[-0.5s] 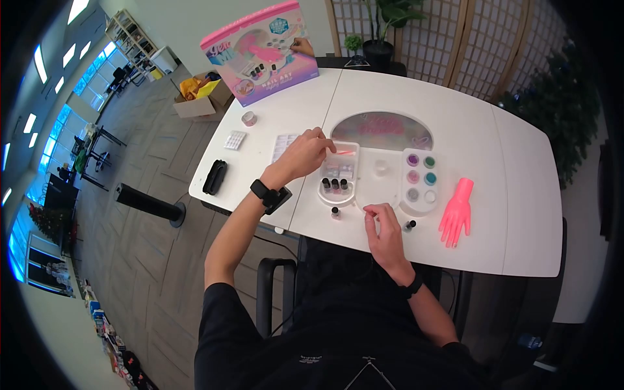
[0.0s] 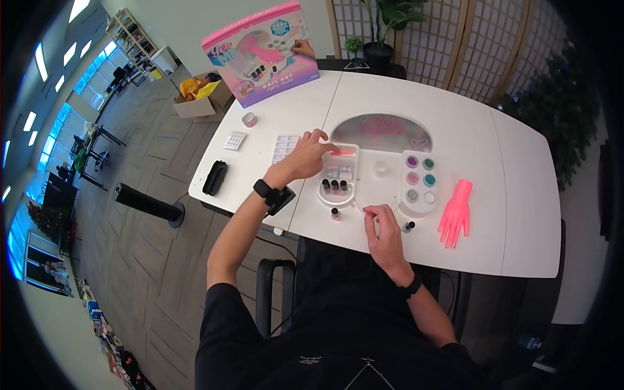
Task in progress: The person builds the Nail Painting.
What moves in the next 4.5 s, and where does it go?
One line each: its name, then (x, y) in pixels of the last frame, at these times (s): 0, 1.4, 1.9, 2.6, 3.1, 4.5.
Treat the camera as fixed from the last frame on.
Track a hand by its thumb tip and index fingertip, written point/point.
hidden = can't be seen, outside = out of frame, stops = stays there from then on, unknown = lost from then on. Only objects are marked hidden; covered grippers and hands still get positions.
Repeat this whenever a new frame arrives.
clear plastic false-nail tray: (286, 147) (286, 147) (286, 150) (317, 133) (338, 137) (339, 137)
left hand: (312, 159)/(337, 154) (306, 159)/(336, 148) (294, 152)/(275, 138) (308, 126)/(304, 119) (329, 130)/(328, 126) (302, 144)/(301, 124)

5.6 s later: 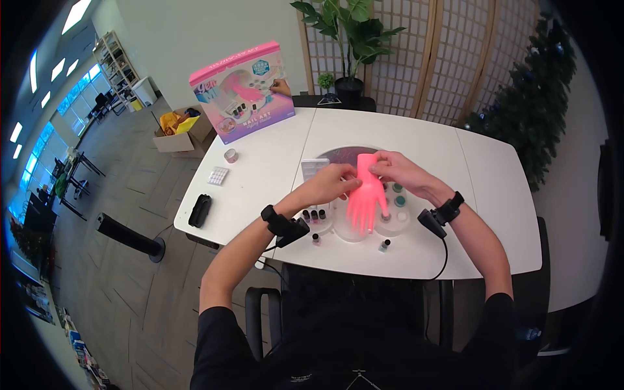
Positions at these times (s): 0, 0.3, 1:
pink plastic practice hand: (367, 193) (358, 198) (355, 199)
left hand: (361, 184)/(359, 183) (350, 187)/(347, 191) (348, 186)/(346, 192)
right hand: (370, 168)/(368, 169) (357, 177)/(362, 173) (359, 187)/(370, 193)

